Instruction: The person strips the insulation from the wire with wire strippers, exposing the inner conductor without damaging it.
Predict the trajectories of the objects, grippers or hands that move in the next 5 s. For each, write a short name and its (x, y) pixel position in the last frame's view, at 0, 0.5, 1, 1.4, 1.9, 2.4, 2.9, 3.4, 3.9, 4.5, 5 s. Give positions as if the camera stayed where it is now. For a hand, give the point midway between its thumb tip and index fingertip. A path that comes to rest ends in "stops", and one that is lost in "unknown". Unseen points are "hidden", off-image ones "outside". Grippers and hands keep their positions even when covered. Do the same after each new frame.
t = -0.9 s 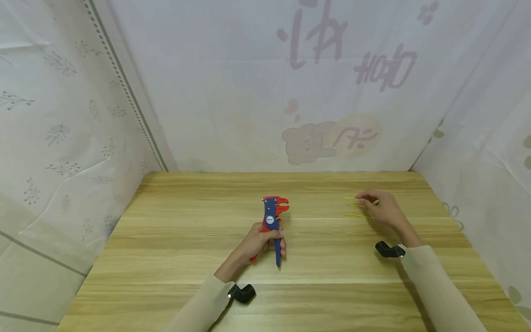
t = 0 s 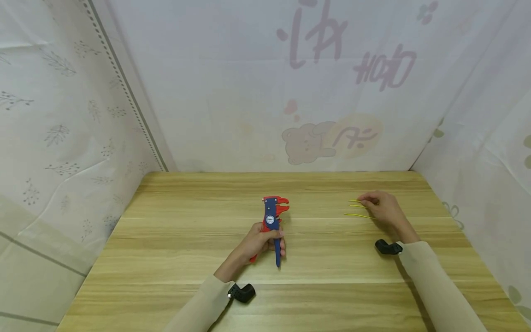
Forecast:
short yellow wire: (367, 217) (367, 217) (367, 217) (367, 217) (367, 217) (366, 216) (366, 216) (360, 215) (356, 213) (348, 210) (341, 209)
right hand: (357, 202) (357, 202) (358, 202) (356, 205) (355, 210) (355, 216) (354, 216) (351, 213) (345, 214) (337, 211) (330, 210)

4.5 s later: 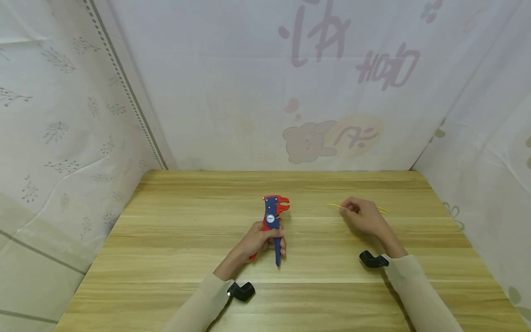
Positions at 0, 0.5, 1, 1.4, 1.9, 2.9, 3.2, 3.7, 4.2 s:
red and blue wire stripper: (271, 223) (271, 224) (273, 224) (274, 225) (276, 226) (278, 229) stops
short yellow wire: (348, 209) (342, 208) (335, 206) (332, 207) (326, 208) (317, 211) (315, 211) stops
left hand: (279, 234) (279, 235) (280, 236) (282, 236) (283, 238) (287, 241) stops
right hand: (337, 211) (330, 210) (323, 208) (321, 209) (315, 210) (309, 214) (307, 214) stops

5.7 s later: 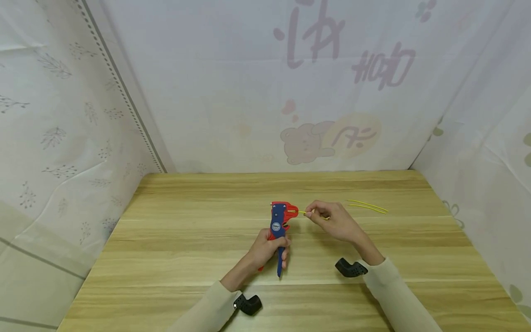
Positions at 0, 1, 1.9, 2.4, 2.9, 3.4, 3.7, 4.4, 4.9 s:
short yellow wire: (309, 214) (313, 214) (312, 213) (312, 213) (310, 213) (313, 212) (315, 212) (317, 212) (328, 207)
right hand: (301, 216) (303, 217) (304, 216) (304, 217) (304, 215) (304, 215) (306, 215) (308, 216) (317, 211)

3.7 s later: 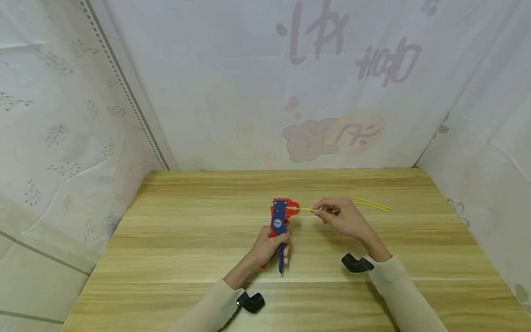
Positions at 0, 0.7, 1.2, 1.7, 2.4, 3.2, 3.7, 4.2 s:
red and blue wire stripper: (278, 229) (276, 227) (274, 227) (274, 225) (272, 226) (258, 224) (248, 222) (242, 223)
short yellow wire: (318, 210) (321, 210) (332, 206) (338, 204) (348, 205) (360, 210) (368, 212) (369, 214)
left hand: (285, 241) (281, 239) (283, 236) (284, 234) (282, 233) (267, 233) (256, 229) (245, 226)
right hand: (309, 214) (311, 214) (320, 209) (326, 205) (337, 205) (347, 211) (355, 212) (359, 215)

